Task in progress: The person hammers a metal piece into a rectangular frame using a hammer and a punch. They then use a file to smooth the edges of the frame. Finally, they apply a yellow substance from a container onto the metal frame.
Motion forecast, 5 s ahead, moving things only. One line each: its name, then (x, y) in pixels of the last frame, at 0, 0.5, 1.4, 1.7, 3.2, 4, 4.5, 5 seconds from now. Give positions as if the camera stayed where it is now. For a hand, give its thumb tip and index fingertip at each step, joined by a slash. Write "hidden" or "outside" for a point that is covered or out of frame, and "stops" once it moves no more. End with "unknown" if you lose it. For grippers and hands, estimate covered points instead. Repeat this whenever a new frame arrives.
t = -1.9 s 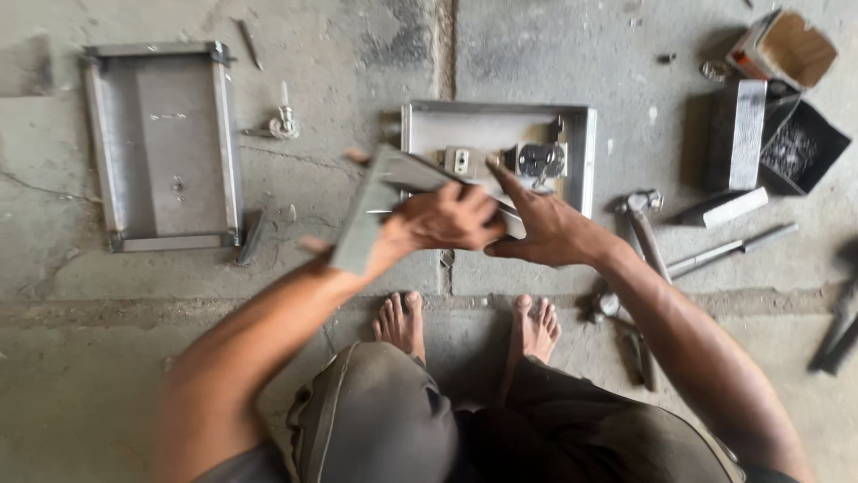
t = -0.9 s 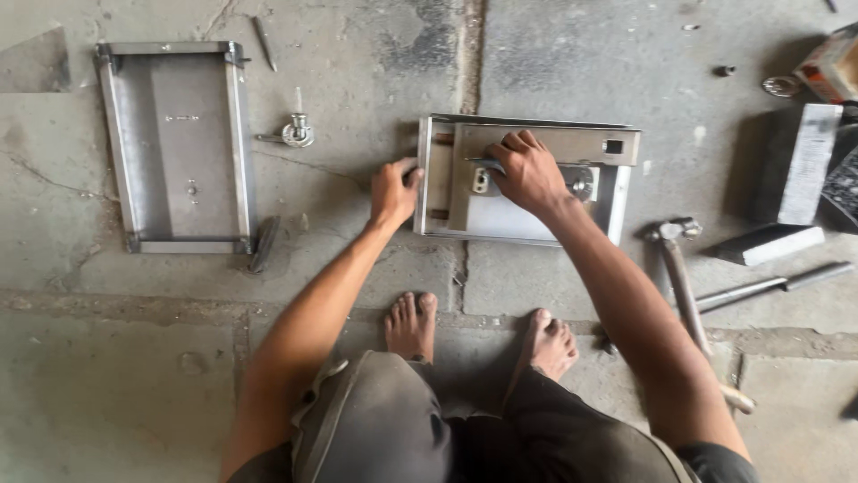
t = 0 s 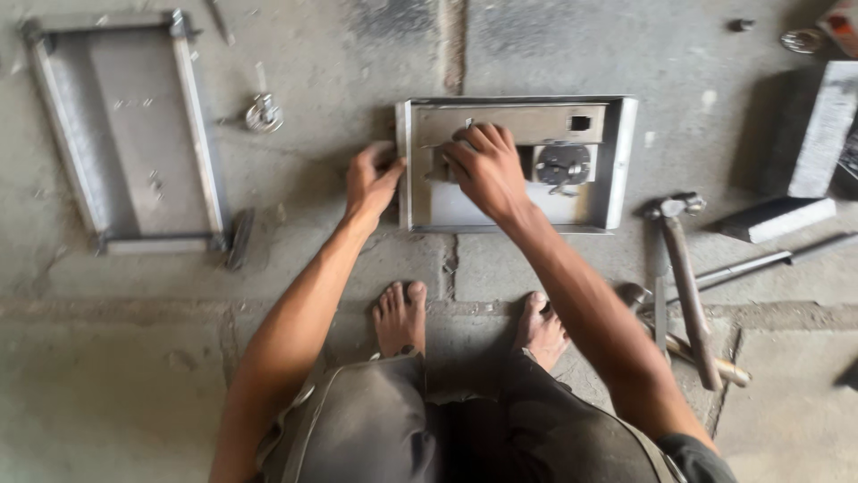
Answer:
L-shaped metal bolt plate with two pins: (496, 126) (495, 130) (479, 133) (481, 131) (482, 129) (503, 127) (491, 128) (494, 127)
keys on a ring: (564, 170) (564, 170) hidden hidden (548, 191) (548, 188) hidden hidden
left hand: (402, 158)/(393, 143) (388, 160)/(374, 137) (388, 166)/(366, 139) (385, 167)/(369, 139) (427, 210)/(376, 146) (440, 205)/(383, 137) (397, 154)/(376, 128) (397, 153)/(382, 129)
right hand: (464, 157)/(462, 148) (597, 157)/(618, 138) (580, 181)/(564, 169) (565, 166)/(575, 179) (576, 170)/(578, 175) (571, 170)/(588, 185) (591, 175)/(578, 156) (562, 164)/(593, 188)

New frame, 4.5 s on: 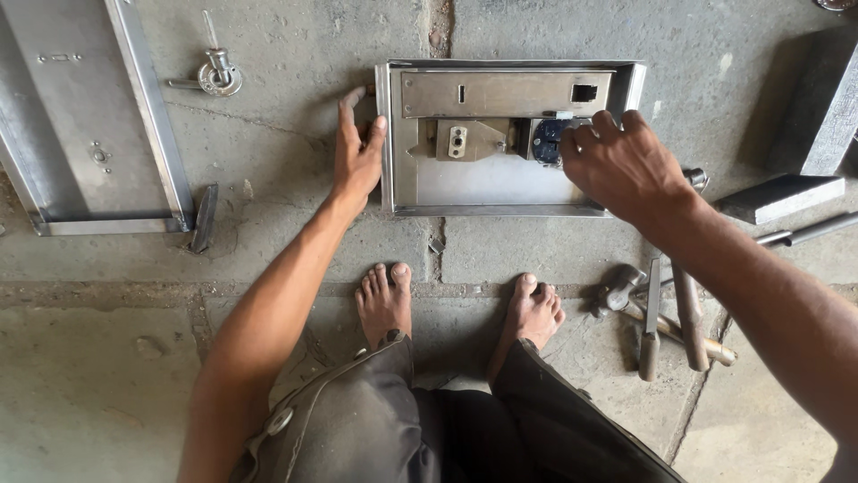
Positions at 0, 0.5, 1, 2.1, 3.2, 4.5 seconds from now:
keys on a ring: hidden hidden hidden (560, 166) (599, 264) (628, 267)
left hand: (384, 119)/(361, 89) (385, 119)/(368, 90) (422, 154)/(352, 89) (399, 130)/(355, 90) (405, 151)/(361, 105) (381, 135)/(361, 109)
right hand: (596, 154)/(583, 131) (565, 139)/(596, 168) (589, 144)/(586, 141) (594, 151)/(583, 132) (628, 248)/(614, 260) (605, 138)/(605, 125)

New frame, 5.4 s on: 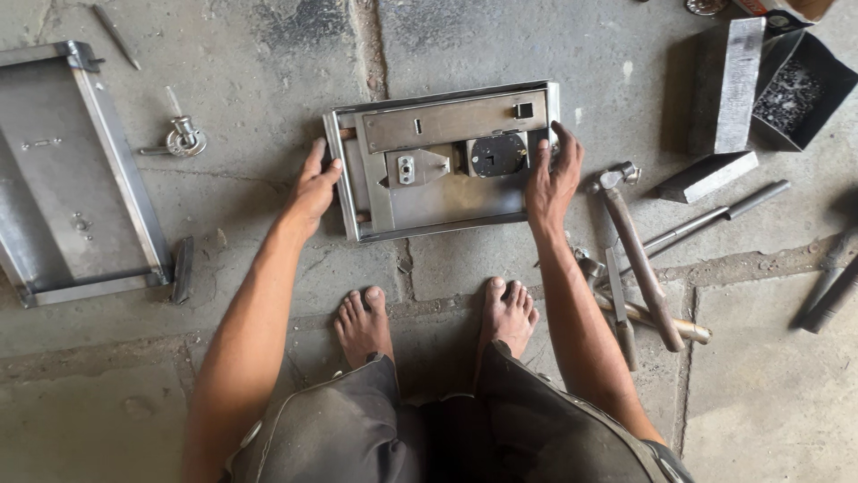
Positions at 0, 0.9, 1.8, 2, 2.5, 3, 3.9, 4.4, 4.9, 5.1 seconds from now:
rectangular metal box with lock mechanism: (444, 161) (442, 157) (442, 160) (443, 160) (442, 159) (444, 156) (443, 152) (443, 152) (538, 11) (539, 10)
L-shaped metal bolt plate with two pins: (442, 123) (425, 121) (441, 123) (434, 125) (440, 122) (432, 119) (450, 107) (313, 154) (222, 223) (246, 242)
left hand: (339, 161)/(322, 140) (340, 152)/(314, 128) (337, 157)/(320, 137) (337, 157)/(313, 133) (337, 154)/(322, 133) (337, 153)/(320, 131) (442, 156)/(449, 150) (324, 98)/(298, 64) (287, 198)/(215, 154) (300, 226)/(261, 188)
right hand: (547, 142)/(557, 125) (543, 138)/(543, 126) (552, 142)/(552, 127) (546, 142)/(545, 130) (553, 140)/(554, 125) (549, 138)/(545, 125) (579, 110)/(580, 107) (486, 225)/(494, 199) (511, 96)/(515, 92) (521, 94)/(529, 88)

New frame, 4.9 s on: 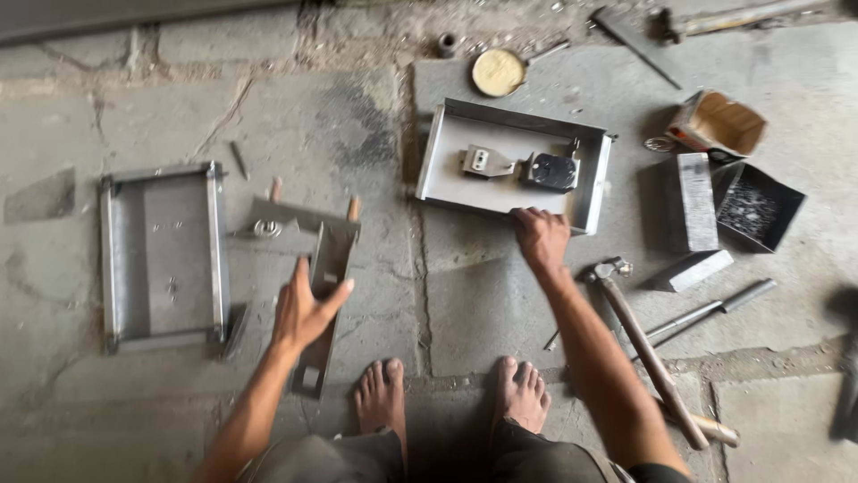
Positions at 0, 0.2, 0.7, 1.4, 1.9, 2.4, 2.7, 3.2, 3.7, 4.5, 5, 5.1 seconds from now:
L-shaped metal bolt plate with two pins: (328, 275) (331, 299) (334, 286) (344, 270) stops
left hand: (349, 285)/(303, 256) (352, 311)/(325, 285) (353, 302)/(332, 254) (359, 288)/(341, 248) (361, 280)/(342, 240) (368, 269)/(348, 228) (368, 265)/(347, 223) (369, 261)/(349, 218) stops
right hand: (508, 219)/(511, 217) (516, 217)/(521, 213) (498, 196)/(502, 171) outside outside outside outside (331, 7)/outside (485, 58)/(500, 59) (524, 92)/(533, 85) (546, 89)/(546, 83) (551, 93)/(550, 87)

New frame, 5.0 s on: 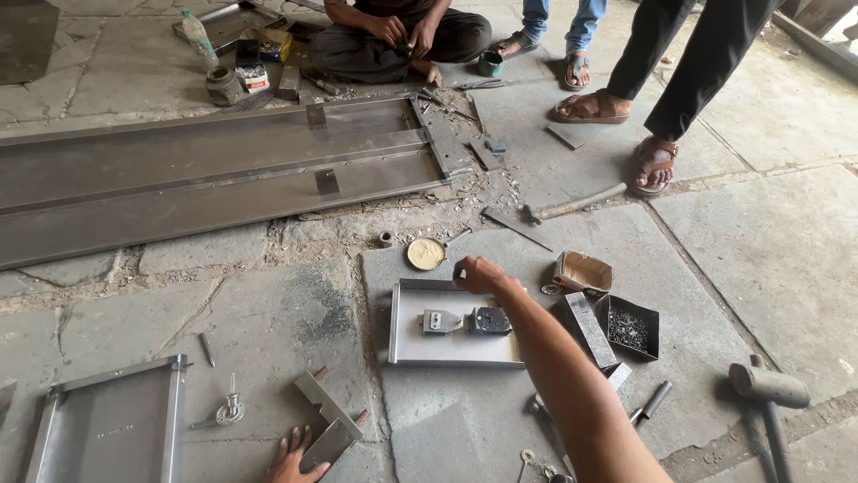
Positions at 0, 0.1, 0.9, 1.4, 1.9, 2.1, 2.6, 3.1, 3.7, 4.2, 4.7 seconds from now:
right hand: (456, 281)/(455, 278) (460, 283)/(458, 281) (477, 289)/(477, 288) (477, 290)/(480, 286) (478, 291)/(479, 288) (476, 292)/(477, 288) stops

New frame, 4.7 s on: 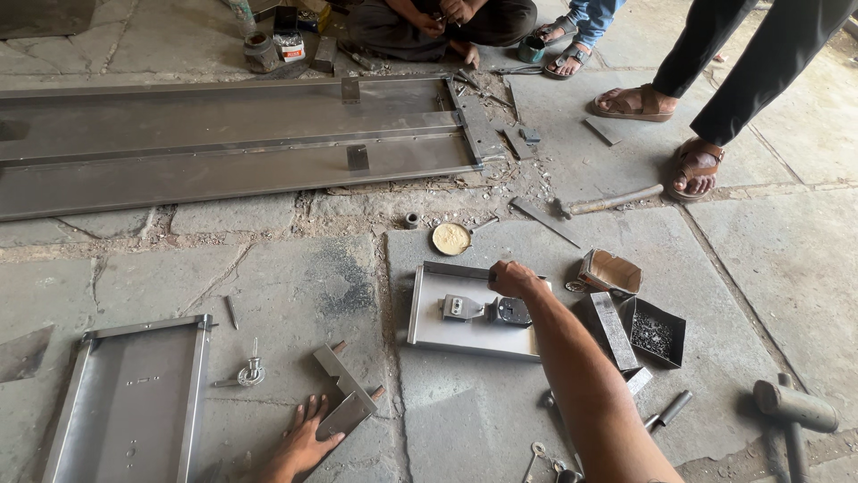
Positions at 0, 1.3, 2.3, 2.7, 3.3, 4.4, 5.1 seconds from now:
rectangular metal box with lock mechanism: (480, 311) (479, 313) (497, 313) stops
left hand: (344, 436)/(323, 395) (343, 439)/(322, 397) (345, 454)/(324, 410) (346, 455)/(324, 412) (345, 457)/(323, 412) (329, 389)/(303, 362) (340, 405)/(300, 361)
right hand: (491, 285)/(493, 282) (491, 289)/(495, 283) (429, 201)/(432, 202) (306, 98)/(319, 105) (410, 317)/(408, 295) (420, 356)/(417, 320) (353, 196)/(400, 165)

